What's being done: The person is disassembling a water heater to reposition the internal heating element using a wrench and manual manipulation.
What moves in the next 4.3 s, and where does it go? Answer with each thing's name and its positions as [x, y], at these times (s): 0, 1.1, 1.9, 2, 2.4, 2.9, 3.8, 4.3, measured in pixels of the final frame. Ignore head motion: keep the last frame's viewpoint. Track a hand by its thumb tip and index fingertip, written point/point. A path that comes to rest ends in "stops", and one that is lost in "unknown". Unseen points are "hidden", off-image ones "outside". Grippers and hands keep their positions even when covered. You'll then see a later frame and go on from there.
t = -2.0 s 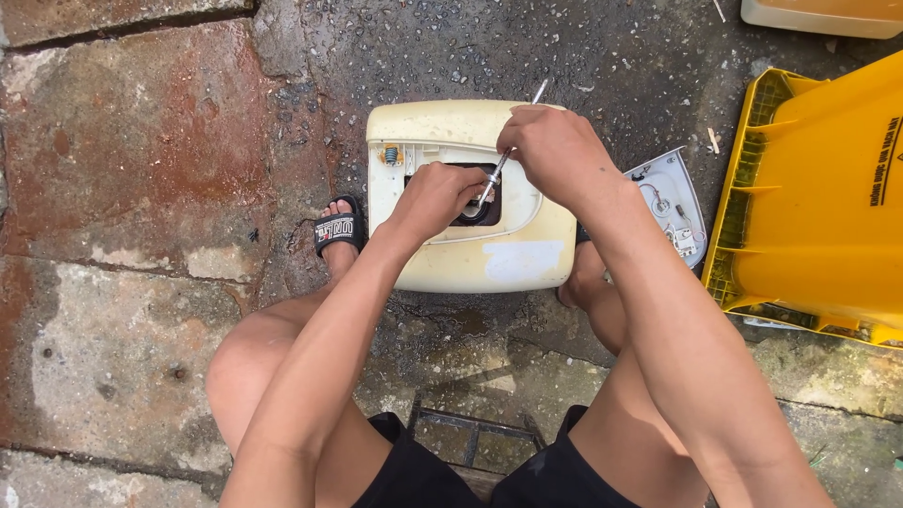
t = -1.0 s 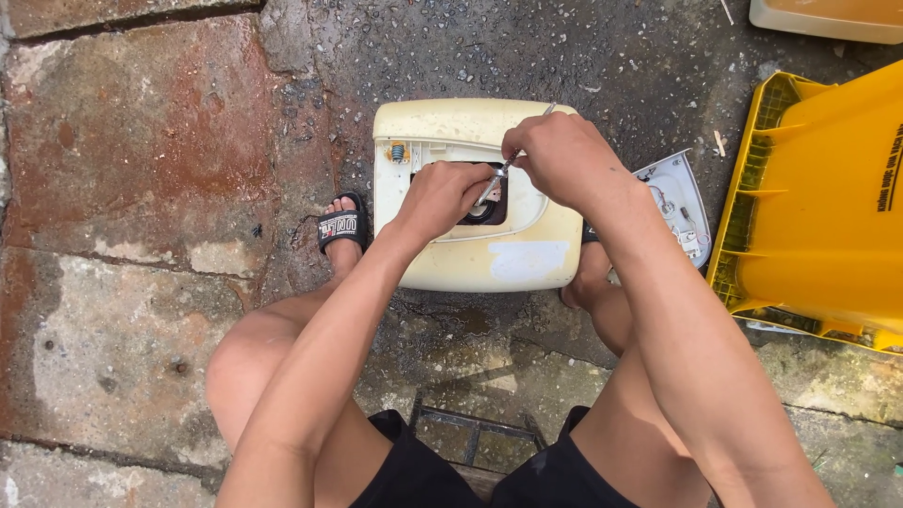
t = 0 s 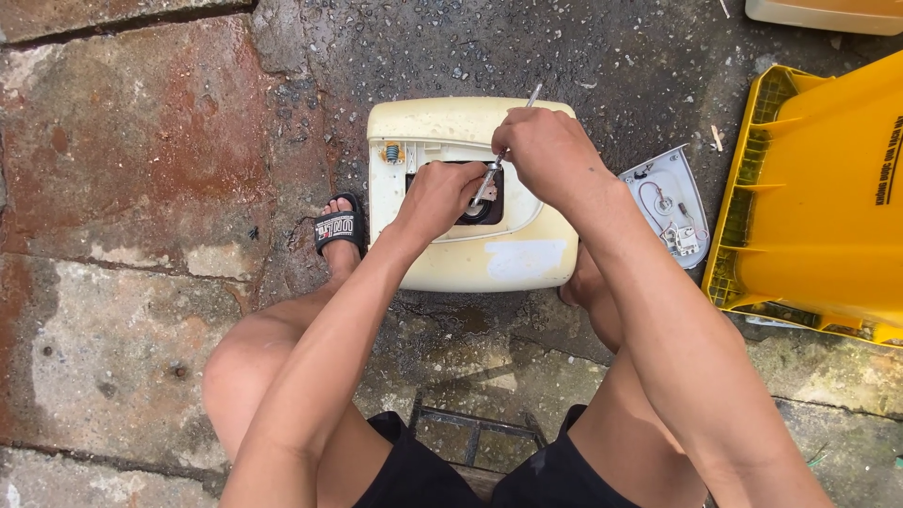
metal T-handle socket wrench: [502, 152] [506, 159] [498, 153] [495, 153] [495, 152] [492, 150] [503, 157] [520, 145]
left hand: [477, 178]/[482, 184] [484, 176]/[490, 178] [478, 179]/[480, 181] [476, 177]/[478, 182] [478, 176]/[474, 184] [477, 178]/[482, 184] [484, 173]/[488, 179] [495, 190]/[482, 148]
right hand: [513, 154]/[507, 158] [517, 152]/[507, 156] [506, 156]/[490, 161] [506, 153]/[489, 159] [511, 148]/[491, 157] [497, 145]/[488, 156] [515, 152]/[505, 149] [514, 139]/[520, 141]

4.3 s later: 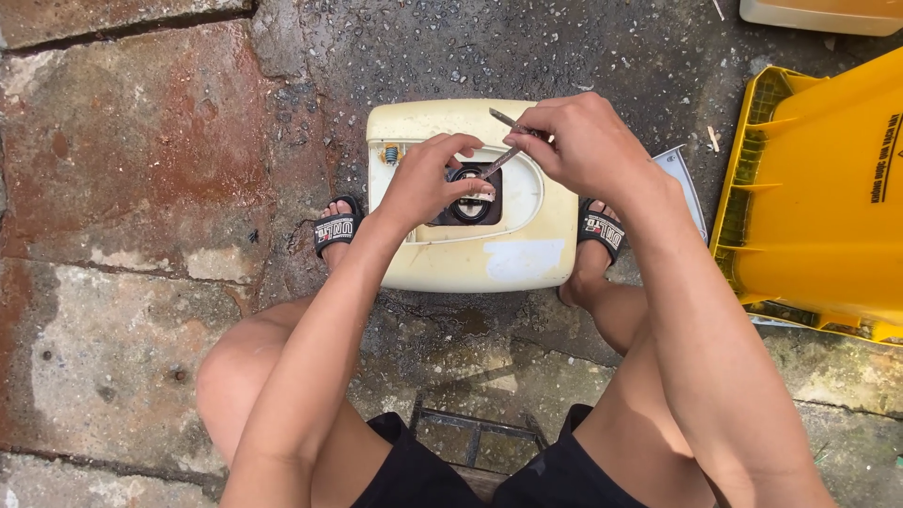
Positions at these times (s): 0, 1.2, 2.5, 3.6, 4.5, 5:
metal T-handle socket wrench: [516, 145] [531, 159] [491, 165] [485, 177] [482, 189] [480, 192]
left hand: [493, 190]/[479, 149] [459, 199]/[464, 186] stops
right hand: [510, 140]/[517, 142] [545, 155]/[543, 160] [500, 161]/[500, 168] [500, 171]/[499, 172] [504, 183]/[502, 185] [501, 185]/[499, 191]

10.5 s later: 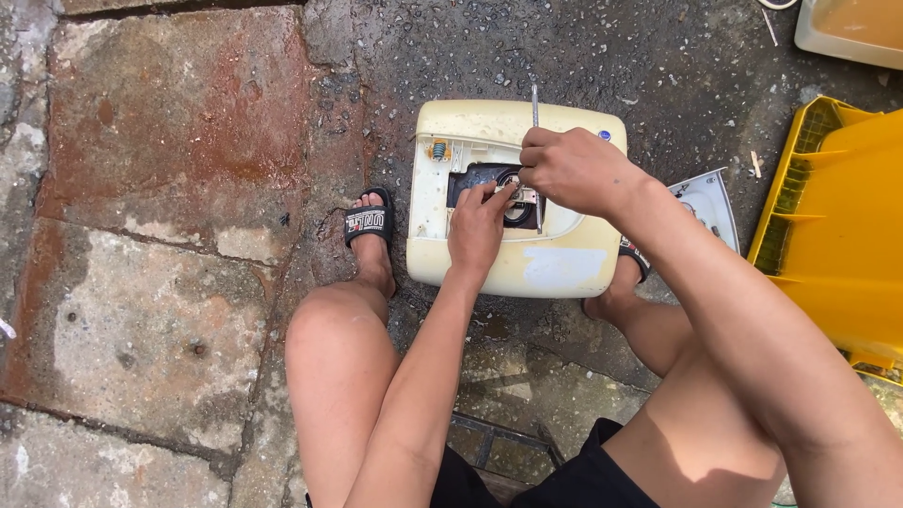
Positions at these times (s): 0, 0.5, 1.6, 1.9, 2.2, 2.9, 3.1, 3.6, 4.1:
metal T-handle socket wrench: [535, 167] [544, 166] [552, 175] [551, 166] [545, 163] [539, 163] [538, 163] [549, 170] [548, 178]
right hand: [535, 168]/[543, 181] [542, 168]/[551, 181] [558, 174]/[558, 176] [555, 167]/[548, 180] [547, 167]/[544, 181] [540, 169]/[541, 182] [542, 169]/[543, 182] [539, 174]/[552, 175] [552, 183]/[545, 163]

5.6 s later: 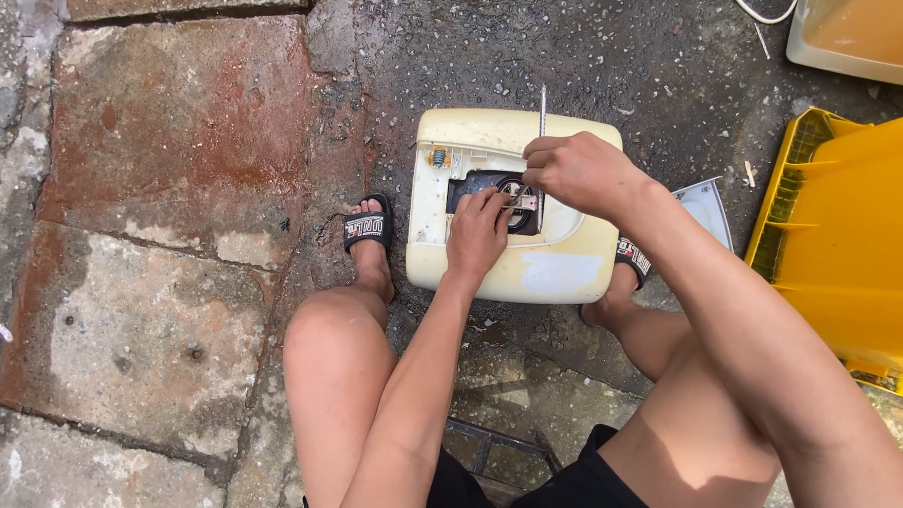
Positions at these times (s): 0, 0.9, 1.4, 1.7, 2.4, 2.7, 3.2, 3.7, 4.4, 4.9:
metal T-handle socket wrench: [539, 168] [543, 188] [536, 194] [539, 188] [546, 171] [541, 171] [547, 183] [549, 179] [539, 194] [540, 173]
left hand: [510, 210]/[508, 202] [501, 212]/[508, 193] [492, 221]/[481, 181] [480, 222]/[485, 191] [511, 207]/[511, 200] [512, 207]/[510, 200] [512, 205]/[511, 200] [511, 203]/[512, 199] [514, 208]/[516, 199] [519, 203]/[514, 200]
right hand: [541, 176]/[539, 185] [544, 191]/[548, 187] [551, 192]/[542, 187] [557, 182]/[544, 180] [551, 178]/[538, 185] [542, 183]/[534, 190] [540, 220]/[534, 194] [542, 207]/[544, 189] [547, 200]/[539, 197] [539, 190]/[533, 188]

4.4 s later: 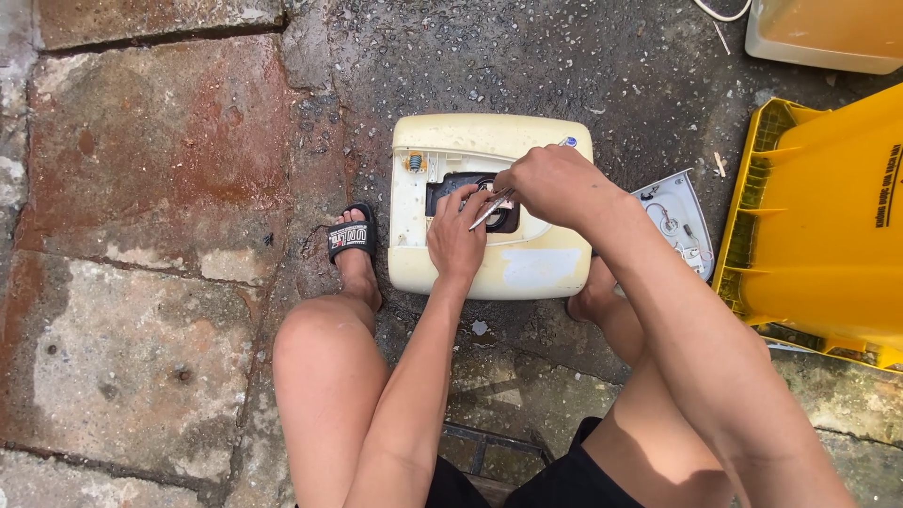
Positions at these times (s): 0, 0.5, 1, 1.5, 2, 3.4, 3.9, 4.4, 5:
metal T-handle socket wrench: [511, 190] [510, 170] [509, 177] [504, 188] [497, 172] [499, 186] [498, 194] [496, 205] [514, 185]
right hand: [518, 196]/[510, 194] [511, 187]/[504, 186] [503, 206]/[499, 176] [491, 203]/[515, 190] [503, 193]/[495, 194] [501, 187]/[519, 175] [497, 204]/[502, 194] [506, 211]/[502, 203] [519, 179]/[512, 188]

